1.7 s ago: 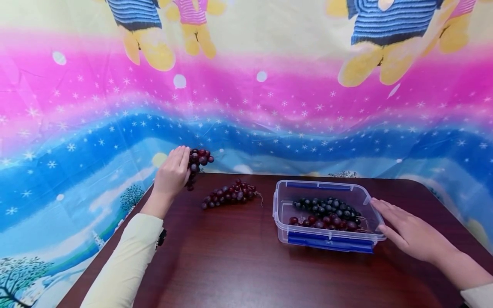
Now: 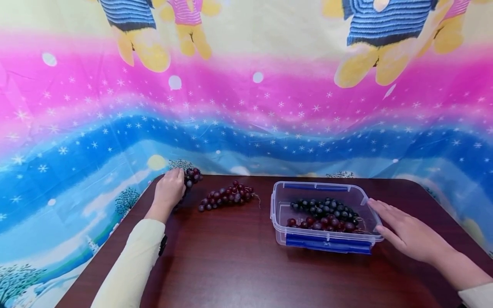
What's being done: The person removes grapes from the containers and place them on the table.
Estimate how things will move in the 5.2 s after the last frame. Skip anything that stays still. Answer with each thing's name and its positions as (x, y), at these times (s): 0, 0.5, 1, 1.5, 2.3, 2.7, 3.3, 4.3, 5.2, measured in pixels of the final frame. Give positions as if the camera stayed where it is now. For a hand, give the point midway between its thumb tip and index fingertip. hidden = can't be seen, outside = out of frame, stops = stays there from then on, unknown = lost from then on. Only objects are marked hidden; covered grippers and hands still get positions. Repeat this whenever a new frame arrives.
dark red grape bunch: (187, 181) (188, 182) (191, 185) (193, 186) (194, 184) (193, 185) (193, 192) stops
left hand: (184, 175) (188, 177) (190, 183) (195, 185) (191, 176) (192, 177) (194, 183) (195, 187) (206, 182)

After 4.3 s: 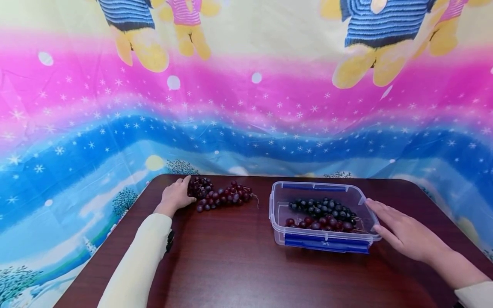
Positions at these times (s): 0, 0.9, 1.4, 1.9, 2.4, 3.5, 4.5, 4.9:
left hand: (194, 187) (205, 182) (225, 181) (248, 182) (281, 186) (325, 203) (334, 208) (335, 208)

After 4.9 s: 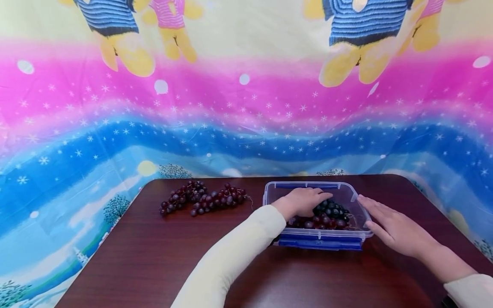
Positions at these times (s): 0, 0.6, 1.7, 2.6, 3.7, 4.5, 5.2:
black grape bunch: (327, 210) (327, 210) (327, 210) (325, 210) (313, 201) (303, 194) (290, 183)
left hand: (327, 206) (325, 207) (322, 205) (313, 207) (311, 180) (305, 171) (293, 160)

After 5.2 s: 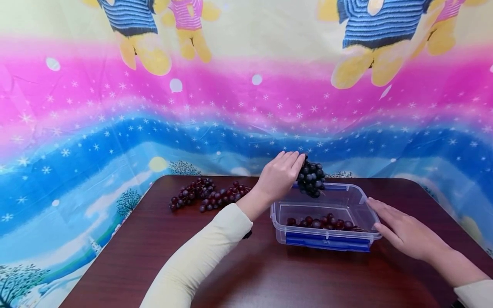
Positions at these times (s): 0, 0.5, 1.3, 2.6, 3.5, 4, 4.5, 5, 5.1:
black grape bunch: (308, 175) (290, 164) (251, 167) (236, 194) (235, 213) (232, 219) (230, 222) stops
left hand: (303, 160) (282, 148) (242, 152) (225, 184) (225, 203) (223, 212) (225, 223) stops

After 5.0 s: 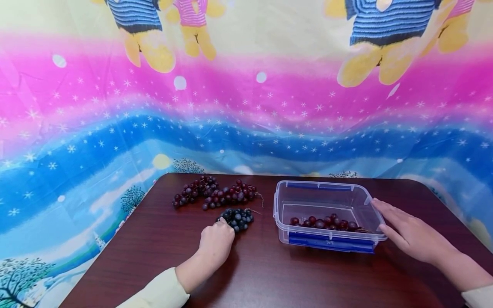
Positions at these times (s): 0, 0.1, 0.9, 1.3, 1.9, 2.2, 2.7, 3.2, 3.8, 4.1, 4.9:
left hand: (226, 224) (225, 223) (229, 226) (238, 218) (267, 208) (285, 208) (314, 209) (333, 214) (342, 219) (343, 223) (344, 225)

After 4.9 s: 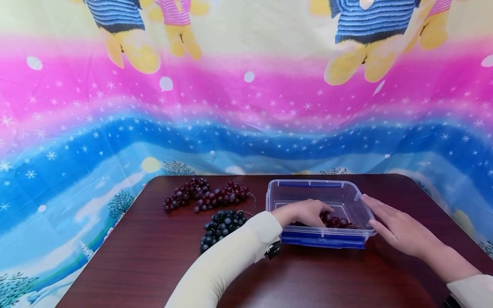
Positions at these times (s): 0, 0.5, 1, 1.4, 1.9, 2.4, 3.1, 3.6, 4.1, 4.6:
dark red grape bunch: (327, 221) (329, 221) (331, 221) (332, 221) (333, 220) (334, 219) (333, 213) (329, 208) (327, 203) (328, 200)
left hand: (335, 222) (335, 224) (336, 224) (334, 225) (335, 222) (335, 219) (331, 211) (328, 204) (326, 197) (330, 190)

